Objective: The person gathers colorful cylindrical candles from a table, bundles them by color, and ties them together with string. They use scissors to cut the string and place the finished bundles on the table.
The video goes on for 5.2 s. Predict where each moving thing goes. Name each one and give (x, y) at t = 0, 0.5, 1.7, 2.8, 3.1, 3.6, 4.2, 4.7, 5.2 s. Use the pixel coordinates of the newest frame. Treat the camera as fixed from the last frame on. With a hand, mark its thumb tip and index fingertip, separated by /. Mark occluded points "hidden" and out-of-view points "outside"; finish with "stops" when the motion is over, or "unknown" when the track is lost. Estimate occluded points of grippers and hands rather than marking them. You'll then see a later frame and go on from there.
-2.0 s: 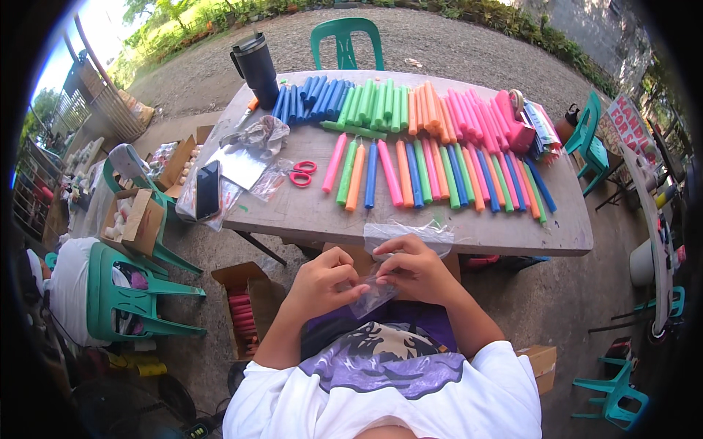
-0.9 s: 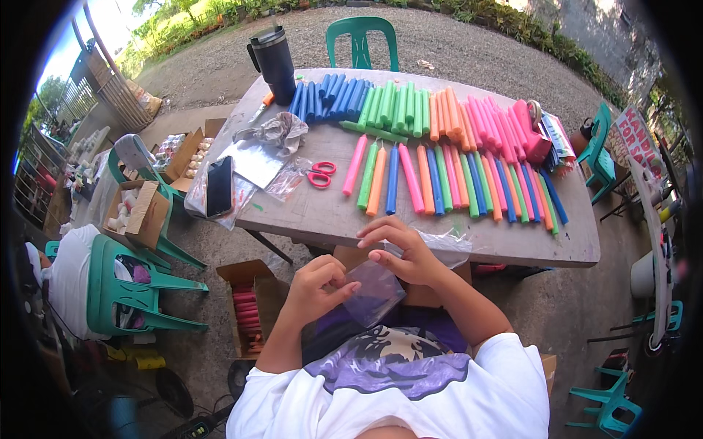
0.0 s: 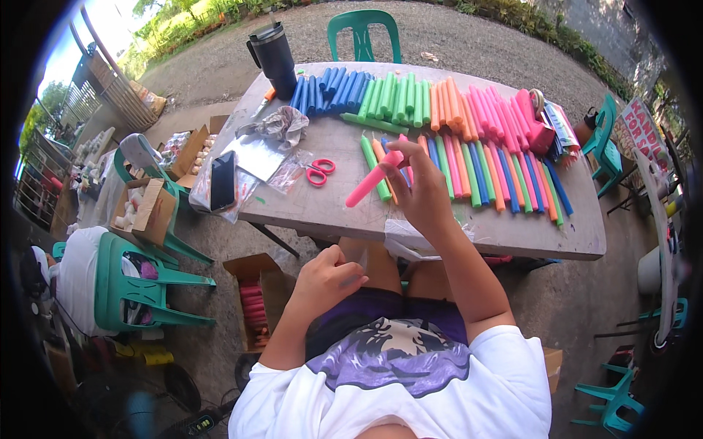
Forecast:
small clear plastic bag: (356, 270) (365, 287) (371, 275) (386, 278) (385, 274) (387, 277) (385, 287) (381, 289) (380, 295)
pink candle: (373, 178) (381, 251) (371, 264) (389, 273) (390, 269) (391, 271) (391, 275) (393, 281) (395, 284)
orange candle: (382, 159) (382, 159) (408, 231) (383, 274) (383, 269) (385, 271) (382, 276) (386, 280) (389, 283)
green candle: (373, 167) (373, 167) (373, 167) (387, 191) (441, 225) (434, 241) (414, 261) (377, 280) (380, 286)
left hand: (363, 281)/(356, 274) (374, 295)/(370, 286) (378, 295)/(371, 284) (389, 301)/(382, 294) (390, 299)/(382, 293) (390, 301)/(387, 294) (387, 312)/(385, 301) (383, 295)/(379, 292) (382, 298)/(379, 293)
right hand: (385, 171)/(394, 153) (394, 240)/(400, 225) (423, 225)/(427, 202) (427, 213)/(427, 202) (463, 219)/(469, 197) (456, 227)/(460, 209) (425, 258)/(434, 245) (384, 285)/(388, 273) (393, 289)/(392, 281)

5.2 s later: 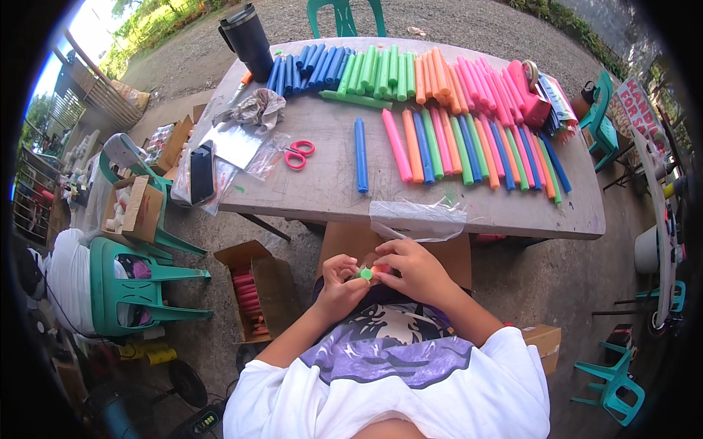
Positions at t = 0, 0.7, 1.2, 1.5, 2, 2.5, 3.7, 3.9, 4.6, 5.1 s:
small clear plastic bag: (369, 281) (371, 291) (367, 284) (363, 282) (344, 268) (355, 255) (374, 229) stops
pink candle: (383, 270) hidden hidden hidden (359, 273) (368, 256) hidden hidden (386, 231) (386, 234)
orange candle: (376, 271) (378, 281) (366, 273) (360, 268) (349, 260) (361, 244) (389, 210) (391, 210) (387, 216) (387, 219)
green candle: (366, 274) (364, 281) (368, 272) (364, 274) (336, 264) (344, 250) (371, 225) (372, 226) (364, 228) (364, 227)
red-handled scissors: (293, 153) (293, 153) (293, 153) (293, 153) (293, 156) (317, 176) (427, 241) (427, 241) (424, 242) (421, 252)
left hand: (373, 284)/(367, 280) (371, 291)/(364, 264) (370, 290)/(368, 272) (369, 289)/(367, 272) (346, 281)/(345, 263) (356, 263)/(353, 243) (369, 231)/(369, 215) (369, 231)/(369, 215) (375, 236)/(369, 222) (374, 241)/(369, 227)
right hand: (381, 275)/(380, 266) (372, 287)/(371, 274) (379, 281)/(381, 266) (381, 277)/(382, 265) (302, 166)/(302, 154) (329, 180)/(330, 168) (427, 248)/(434, 232) (428, 247)/(432, 232) (428, 253)/(429, 235) (424, 266)/(428, 246)

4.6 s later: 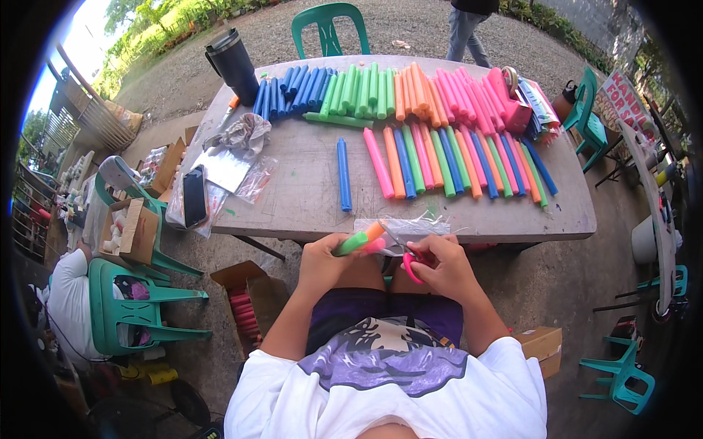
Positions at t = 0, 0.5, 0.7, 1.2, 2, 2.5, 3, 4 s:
small clear plastic bag: (360, 246) (360, 249) (361, 250) (368, 264) (367, 269) (368, 270) (366, 269) (355, 287)
pink candle: (372, 247) (373, 250) (374, 254) (378, 268) (380, 277) (379, 277) (378, 275) (376, 287)
orange candle: (372, 233) (373, 235) (376, 238) (385, 257) (379, 263) (380, 264) (375, 262) (364, 289)
green candle: (350, 245) (351, 244) (352, 247) (356, 258) (354, 261) (354, 261) (351, 260) (350, 286)
red-handled scissors: (408, 256) (405, 266) (404, 269) (400, 277) (398, 276) (395, 277) (397, 271) (462, 217)
left hand: (362, 252)/(355, 239) (361, 257)/(355, 244) (358, 258)/(358, 246) (364, 272)/(365, 260) (365, 279)/(367, 269) (363, 280)/(364, 269) (362, 279)/(358, 269) (353, 285)/(363, 267)
right hand: (414, 266)/(414, 248) (411, 279)/(413, 260) (409, 284)/(410, 265) (405, 291)/(405, 271) (403, 289)/(402, 273) (402, 292)/(402, 275) (406, 284)/(405, 269) (378, 290)/(375, 256)

